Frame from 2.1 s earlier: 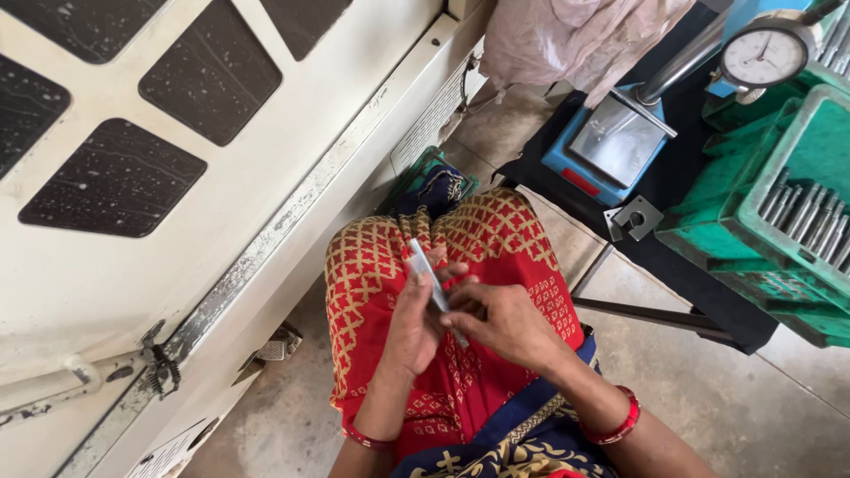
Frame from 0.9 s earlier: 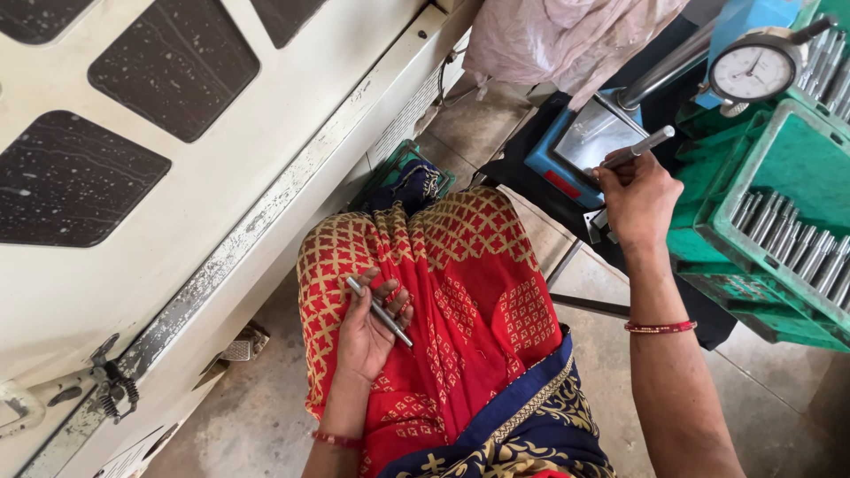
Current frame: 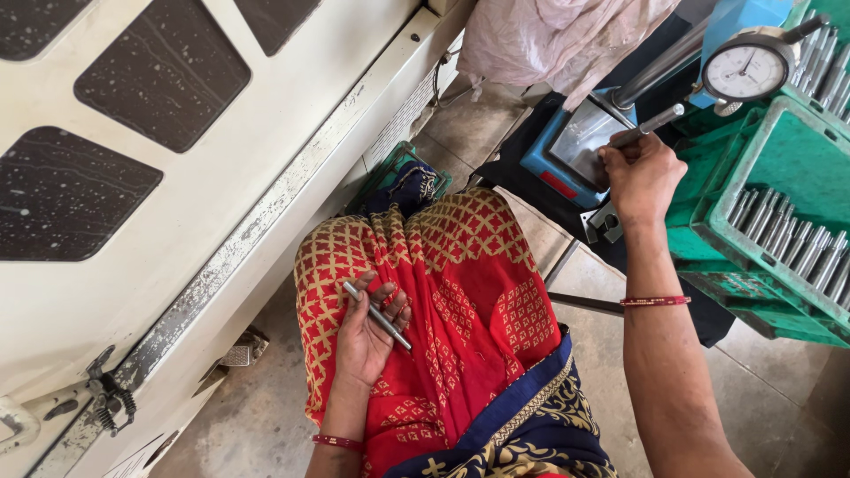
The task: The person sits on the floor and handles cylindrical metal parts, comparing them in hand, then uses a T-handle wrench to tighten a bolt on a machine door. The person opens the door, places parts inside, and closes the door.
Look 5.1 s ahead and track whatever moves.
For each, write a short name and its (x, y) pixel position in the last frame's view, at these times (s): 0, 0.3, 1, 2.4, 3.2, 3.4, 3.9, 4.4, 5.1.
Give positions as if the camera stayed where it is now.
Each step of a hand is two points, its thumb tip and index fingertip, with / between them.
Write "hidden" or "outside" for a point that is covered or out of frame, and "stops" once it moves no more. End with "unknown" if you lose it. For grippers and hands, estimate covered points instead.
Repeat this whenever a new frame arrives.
steel cylindrical rod: (643, 130) (645, 125) (644, 122) (461, 288) (624, 249) (611, 238) (606, 249) (469, 303) (441, 319)
steel cylindrical rod: (377, 316) (377, 316) (377, 316) (423, 298) (604, 236) (597, 242) (591, 250) (450, 308) (411, 344)
small metal gauge plate with a hole: (610, 223) (610, 223) (610, 223) (610, 223) (610, 223) (617, 211) (609, 224) (411, 333) (390, 351)
left hand: (358, 294)/(368, 276) (358, 294)/(369, 275) (359, 294)/(369, 274) (422, 279)/(442, 264) (452, 295)/(467, 284) (441, 296)/(455, 287) (435, 300)/(451, 292) (401, 307)/(418, 308) (386, 318)/(413, 324)
right hand: (607, 149)/(615, 142) (610, 145)/(617, 139) (607, 144)/(618, 136) (456, 318)/(450, 302) (606, 252)/(614, 243) (614, 245)/(616, 218) (596, 248)/(604, 235) (456, 329)/(450, 303) (430, 346)/(435, 351)

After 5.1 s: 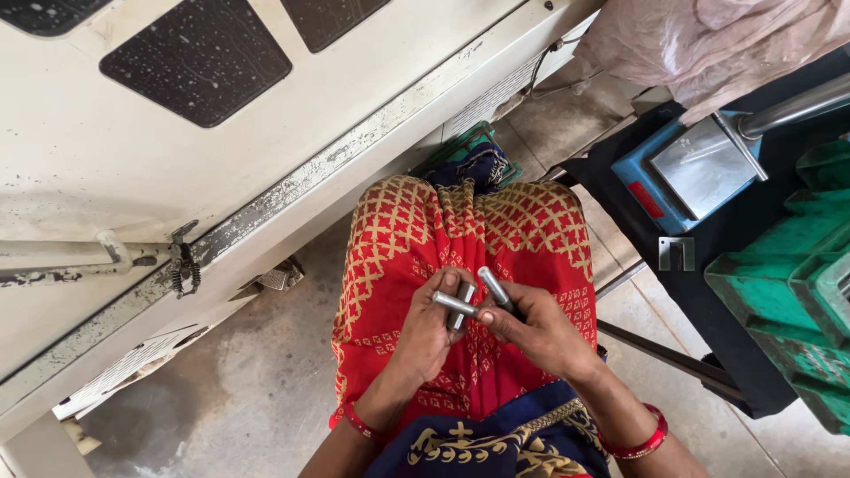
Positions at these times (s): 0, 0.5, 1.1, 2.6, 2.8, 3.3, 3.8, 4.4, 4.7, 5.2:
steel cylindrical rod: (499, 293) (491, 299) (477, 297) (480, 293) (489, 294) (475, 319) (478, 302) (476, 299) (481, 302) (470, 320)
steel cylindrical rod: (461, 307) (464, 312) (449, 295) (446, 312) (446, 320) (453, 326) (451, 304) (439, 315) (440, 312) (449, 324)
small metal gauge plate with a hole: (460, 304) (462, 306) (441, 299) (442, 310) (449, 320) (452, 307) (436, 308) (436, 312) (444, 313) (447, 308)
left hand: (448, 272)/(470, 289) (460, 275)/(476, 294) (431, 266)/(450, 284) (435, 271)/(451, 301) (440, 282)/(461, 310) (446, 273)/(458, 297) (423, 272)/(440, 287) (427, 272)/(443, 301) (433, 275)/(447, 304) (443, 273)/(451, 302)
right hand: (481, 315)/(482, 322) (459, 338)/(474, 313) (466, 312)/(462, 297) (464, 324)/(466, 316) (463, 324)/(468, 317) (438, 351)/(457, 327) (466, 315)/(459, 300) (454, 321)/(456, 316) (456, 319)/(461, 315) (435, 351)/(456, 329)

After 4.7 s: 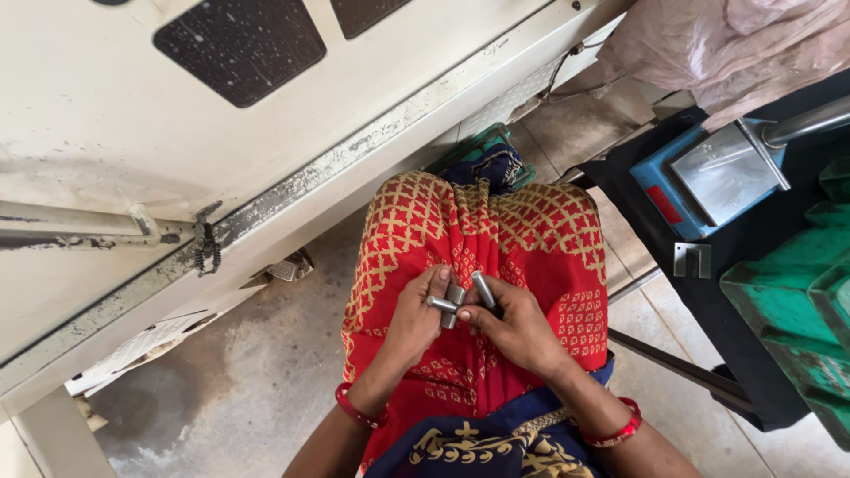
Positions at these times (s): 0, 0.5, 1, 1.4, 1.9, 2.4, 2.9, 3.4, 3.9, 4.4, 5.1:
steel cylindrical rod: (487, 296) (475, 314) (482, 283) (479, 285) (475, 302) (480, 319) (534, 283) (670, 306) (691, 301) (499, 289) (481, 333)
steel cylindrical rod: (446, 305) (454, 318) (472, 277) (450, 286) (437, 310) (461, 322) (525, 281) (662, 299) (684, 295) (484, 276) (459, 340)
small metal gauge plate with a hole: (452, 305) (455, 300) (445, 321) (429, 312) (440, 312) (462, 303) (489, 298) (671, 264) (693, 264) stops
left hand: (440, 268)/(453, 297) (450, 266)/(457, 295) (432, 282)/(449, 308) (412, 272)/(440, 296) (429, 276)/(449, 301) (455, 267)/(462, 293) (471, 264)/(484, 272) (514, 284)/(521, 275) (509, 290)/(515, 282) (474, 274)/(496, 269) (442, 324)/(483, 303)
right hand: (462, 312)/(467, 309) (440, 344)/(461, 323) (469, 304)/(480, 295) (467, 304)/(464, 300) (456, 322)/(458, 318) (447, 344)/(460, 331) (506, 287)/(510, 302) (668, 279)/(655, 277) (680, 272)/(675, 277) (496, 301)/(500, 254) (488, 343)/(481, 285)

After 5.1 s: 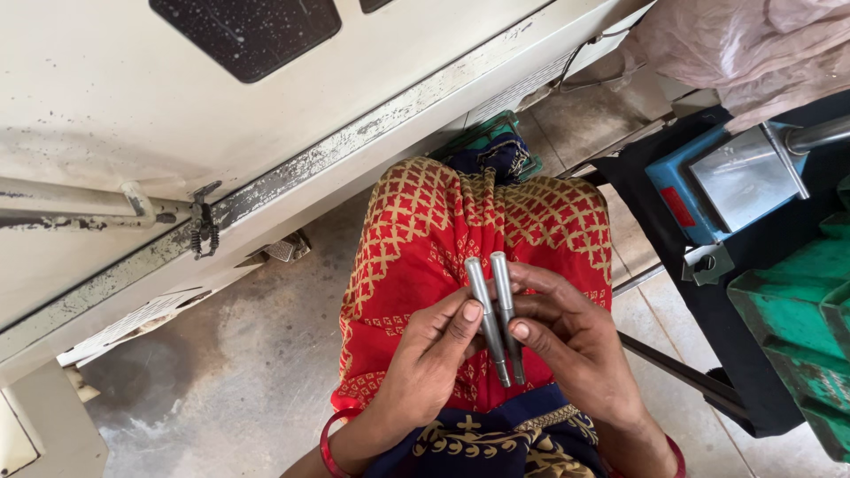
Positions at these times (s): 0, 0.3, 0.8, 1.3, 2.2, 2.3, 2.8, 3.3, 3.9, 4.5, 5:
steel cylindrical rod: (507, 316) (513, 322) (499, 299) (495, 297) (500, 319) (500, 321) (476, 315) (488, 296) (493, 299) (490, 299) (483, 302)
steel cylindrical rod: (487, 321) (492, 327) (469, 294) (467, 302) (451, 309) (449, 309) (439, 295) (450, 307) (455, 314) (457, 308) (463, 294)
left hand: (473, 304)/(511, 286) (478, 309)/(515, 294) (446, 286)/(478, 266) (446, 288)/(481, 268) (426, 287)/(475, 279) (426, 291)/(472, 287) (418, 297)/(468, 294) (416, 287)/(479, 264) (418, 284)/(490, 266) (427, 281)/(489, 264) (430, 283)/(472, 255)
right hand: (515, 327)/(508, 268) (520, 333)/(514, 272) (531, 317)/(534, 271) (511, 329)/(508, 288) (516, 345)/(512, 312) (514, 344)/(511, 314) (494, 342)/(495, 322) (514, 324)/(505, 299) (522, 322)/(514, 305) (517, 320)/(509, 304) (485, 338)/(491, 306)

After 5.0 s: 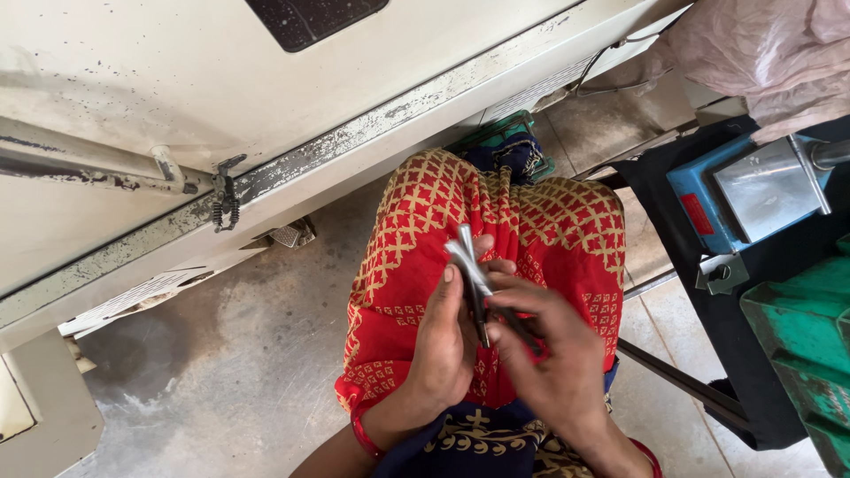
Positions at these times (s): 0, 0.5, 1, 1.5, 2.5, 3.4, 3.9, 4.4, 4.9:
steel cylindrical rod: (494, 295) (494, 304) (493, 298) (514, 319) (517, 331) (494, 317) (505, 315) (486, 321) (504, 290)
steel cylindrical rod: (474, 285) (467, 311) (443, 297) (449, 299) (449, 304) (451, 306) (457, 310) (471, 320) (487, 296)
left hand: (442, 273)/(485, 247) (463, 280)/(498, 260) (455, 274)/(474, 277) (421, 259)/(486, 259) (418, 265)/(474, 293) (416, 271)/(487, 294) (421, 272)/(504, 285) (467, 282)/(503, 283) (507, 302)/(528, 281)
right hand: (494, 331)/(502, 300) (489, 315)/(488, 293) (528, 321)/(512, 294) (521, 342)/(517, 299) (526, 350)/(517, 312) (516, 346)/(513, 317) (527, 341)/(520, 306) (497, 345)/(483, 345) (492, 329)/(480, 291)

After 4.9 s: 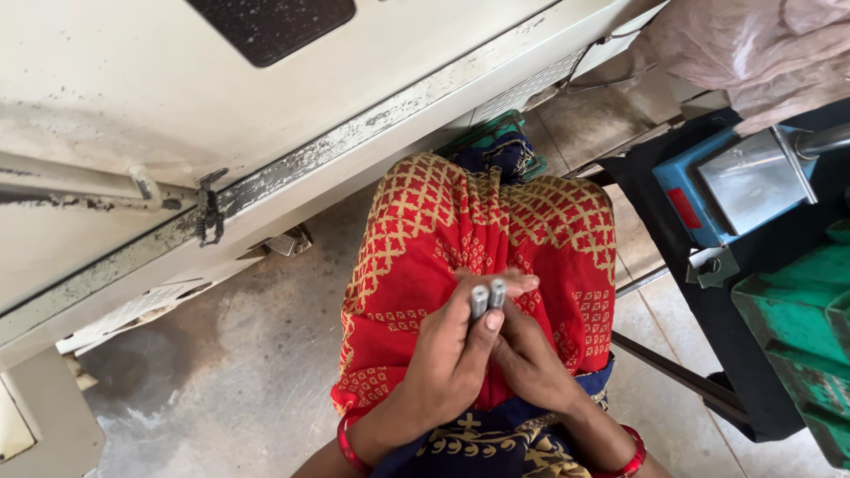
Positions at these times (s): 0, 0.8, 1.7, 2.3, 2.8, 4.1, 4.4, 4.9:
steel cylindrical rod: (497, 295) (520, 324) (623, 277) outside outside outside stops
steel cylindrical rod: (479, 301) (503, 331) (609, 268) outside outside outside stops
left hand: (497, 309)/(518, 287) (519, 336)/(538, 297) (540, 338)/(554, 282) outside (616, 457)/(644, 448) (520, 321)/(527, 298) (527, 322)/(530, 302) (527, 314)/(531, 291)
right hand: (487, 334)/(475, 295) (501, 317)/(498, 303) (553, 293)/(551, 280) outside outside outside outside outside

